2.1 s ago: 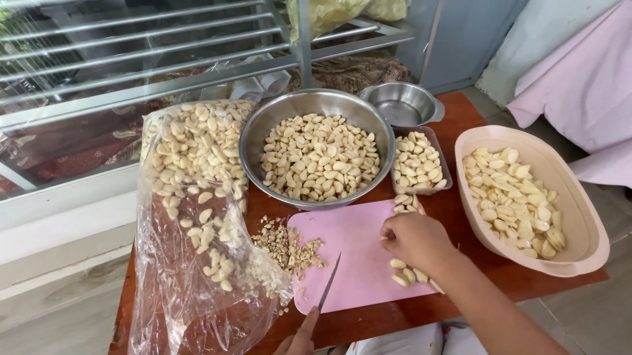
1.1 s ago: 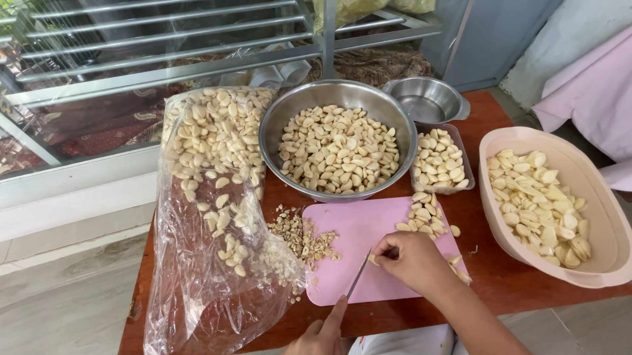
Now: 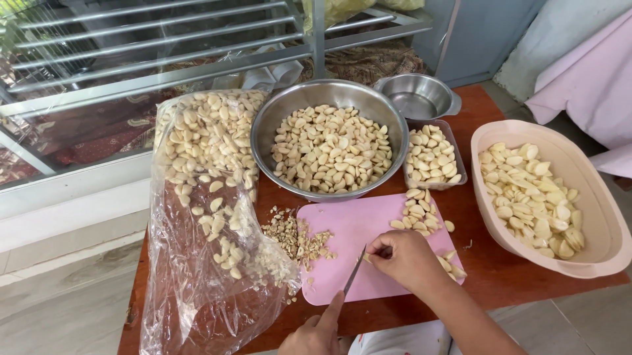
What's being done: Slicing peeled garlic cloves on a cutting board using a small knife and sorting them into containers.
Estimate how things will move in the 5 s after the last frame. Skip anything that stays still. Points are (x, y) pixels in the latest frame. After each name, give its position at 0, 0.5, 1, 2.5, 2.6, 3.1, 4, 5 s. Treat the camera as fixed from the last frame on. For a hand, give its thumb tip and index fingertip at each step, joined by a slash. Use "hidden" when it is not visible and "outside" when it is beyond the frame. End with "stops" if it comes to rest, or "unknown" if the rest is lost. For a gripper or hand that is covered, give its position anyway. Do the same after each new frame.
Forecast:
small knife with dark handle: (349, 283) (342, 280) (335, 278) (352, 276) (352, 276) (352, 275) (330, 275) (356, 276)
peeled garlic clove: hidden hidden (398, 223) (373, 248) (373, 248) (375, 248) hidden hidden
peeled garlic clove: hidden hidden hidden hidden hidden hidden (398, 229) (375, 247)
left hand: (332, 335)/(338, 291) (335, 326)/(332, 286) (317, 321)/(326, 289) (334, 323)/(343, 283) (335, 321)/(344, 283) (345, 333)/(344, 283) (332, 318)/(324, 280) (333, 324)/(349, 283)
right hand: (369, 258)/(366, 256) (370, 254)/(367, 250) (402, 220)/(390, 214) (375, 250)/(369, 249) (375, 249)/(370, 249) (377, 250)/(373, 249) (399, 231)/(390, 226) (375, 250)/(372, 251)

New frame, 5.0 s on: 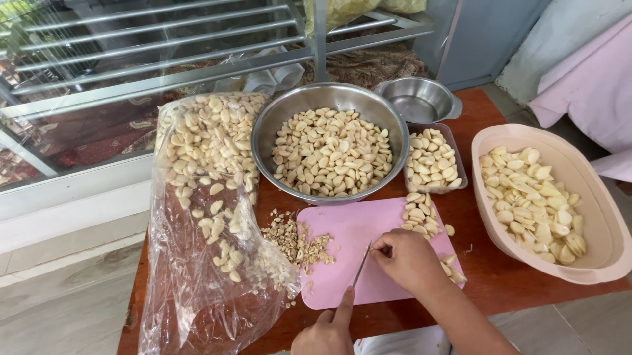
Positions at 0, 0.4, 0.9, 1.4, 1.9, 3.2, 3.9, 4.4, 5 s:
small knife with dark handle: (355, 279) (338, 273) (328, 275) (329, 275) (329, 276) (340, 283) (342, 285) (342, 285) (334, 280)
peeled garlic clove: (374, 250) (378, 233) hidden hidden hidden hidden hidden hidden hidden
peeled garlic clove: hidden hidden hidden (401, 219) (397, 215) (362, 256) (362, 254) (363, 254) (356, 252)
left hand: (332, 328)/(348, 286) (320, 315)/(332, 278) (315, 316)/(321, 282) (317, 318)/(322, 281) (318, 318)/(321, 282) (327, 328)/(331, 291) (329, 331)/(334, 292) (323, 336)/(332, 293) (318, 331)/(327, 289)
right hand: (374, 253)/(371, 254) (381, 233)/(375, 227) (417, 214)/(407, 210) (418, 217)/(403, 209) (399, 222)/(391, 210) (363, 266)/(357, 249) (363, 261)/(358, 250) stops

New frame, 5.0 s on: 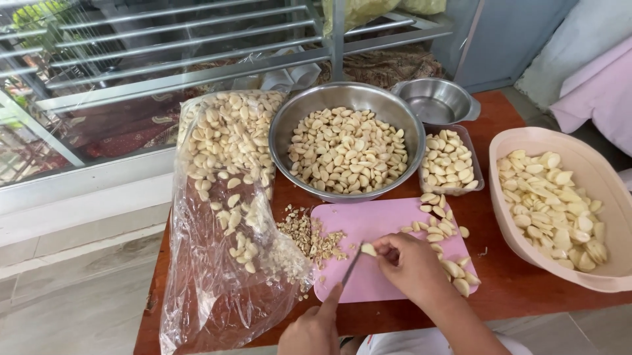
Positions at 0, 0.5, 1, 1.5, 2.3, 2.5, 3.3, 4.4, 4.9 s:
small knife with dark handle: (346, 277) (343, 274) (327, 266) (345, 274) (347, 264) (347, 262) (346, 270) (355, 290) (318, 277)
peeled garlic clove: (368, 249) (366, 254) (371, 239) (361, 239) (359, 244) (362, 247) (365, 249) (398, 222) hidden
left hand: (329, 326)/(338, 285) (324, 324)/(334, 282) (316, 317)/(321, 279) (327, 321)/(338, 286) (326, 309)/(338, 275) (329, 305)/(339, 272) (322, 311)/(337, 280) (328, 327)/(343, 295) (303, 317)/(307, 290)
right hand: (379, 260)/(372, 248) (367, 262)/(361, 253) (379, 240)/(375, 229) (370, 246)/(366, 236) (366, 248)/(365, 240) (367, 249)/(366, 240) (373, 248)/(363, 243) (400, 229)/(398, 219) (414, 180)/(410, 169)

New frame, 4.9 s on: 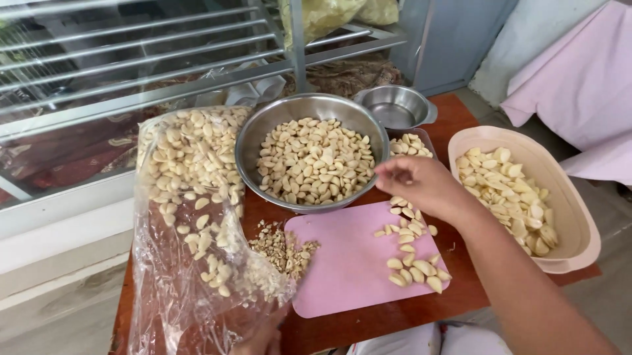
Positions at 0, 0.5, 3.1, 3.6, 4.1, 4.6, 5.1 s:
small knife with dark handle: (294, 291) (302, 294) (322, 294) (321, 296) (320, 297) (328, 297) (331, 291)
peeled garlic clove: hidden hidden hidden hidden (396, 228) (388, 257) (376, 260)
left hand: (283, 334)/(284, 305) (283, 335)/(296, 302) (313, 350)/(318, 310) unknown
right hand: (377, 186)/(373, 175) (387, 236)/(377, 233) (416, 244)/(394, 232) (409, 242)/(388, 229) (401, 238)/(388, 212) (387, 266)/(389, 238) (388, 266)/(380, 250)

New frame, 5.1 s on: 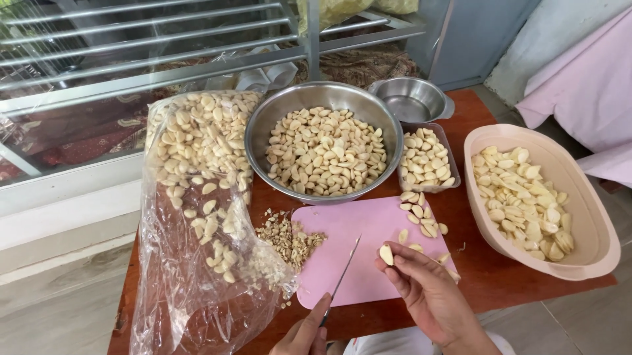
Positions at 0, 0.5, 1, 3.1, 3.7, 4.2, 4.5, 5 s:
small knife with dark handle: (338, 283) (335, 292) (337, 298) (318, 279) (335, 282) (337, 280) (307, 273) (308, 286)
peeled garlic clove: (386, 254) (351, 271) (352, 272) hidden hidden hidden hidden hidden
peeled garlic clove: hidden hidden hidden (374, 230) (355, 255) (354, 255) (376, 243) (391, 246)
left hand: (317, 332)/(328, 295) (316, 344)/(325, 301) outside/(327, 310) (308, 323)/(313, 289) (319, 325)/(327, 290) (337, 344)/(330, 288) (295, 315)/(302, 284) (291, 325)/(299, 292)
right hand: (398, 261)/(391, 245) (356, 279)/(351, 269) (354, 278)/(349, 271) (378, 235)/(366, 222) (356, 261)/(351, 253) (354, 263)/(350, 252) (381, 247)/(375, 236) (399, 251)/(389, 233)

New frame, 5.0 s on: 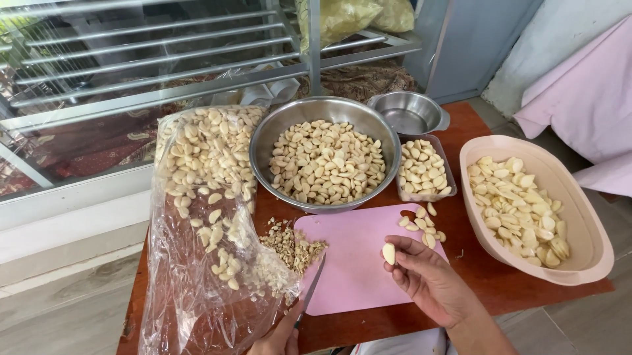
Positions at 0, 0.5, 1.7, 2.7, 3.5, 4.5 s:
small knife with dark handle: (309, 294) (316, 290) (317, 269) (318, 274) (333, 310) (337, 315)
peeled garlic clove: hidden hidden hidden (402, 240) (356, 291) (356, 292)
left hand: (292, 333)/(300, 300) (303, 330)/(308, 295) (320, 309)/(308, 277) (319, 311)/(310, 279) (324, 350)/(324, 316) (335, 344)/(335, 342)
right hand: (397, 258)/(387, 241) (401, 256)/(397, 248) (442, 191)/(435, 184) (411, 250)/(402, 233) (358, 298)/(354, 268) (355, 299)/(350, 270)

